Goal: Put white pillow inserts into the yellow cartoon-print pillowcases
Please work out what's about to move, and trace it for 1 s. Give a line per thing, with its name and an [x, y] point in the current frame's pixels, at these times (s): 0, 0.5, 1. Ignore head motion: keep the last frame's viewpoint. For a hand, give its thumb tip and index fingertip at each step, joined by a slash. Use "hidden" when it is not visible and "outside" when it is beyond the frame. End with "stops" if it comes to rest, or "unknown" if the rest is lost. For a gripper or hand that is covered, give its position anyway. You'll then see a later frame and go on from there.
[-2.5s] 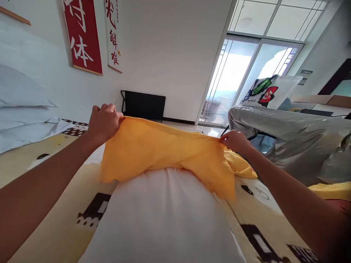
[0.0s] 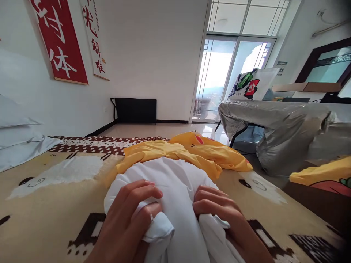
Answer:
left hand: [152, 213]/[161, 214] [165, 209]/[168, 219] outside/[172, 239]
right hand: [206, 225]/[196, 222] [181, 215]/[189, 232] [175, 226]/[196, 238]

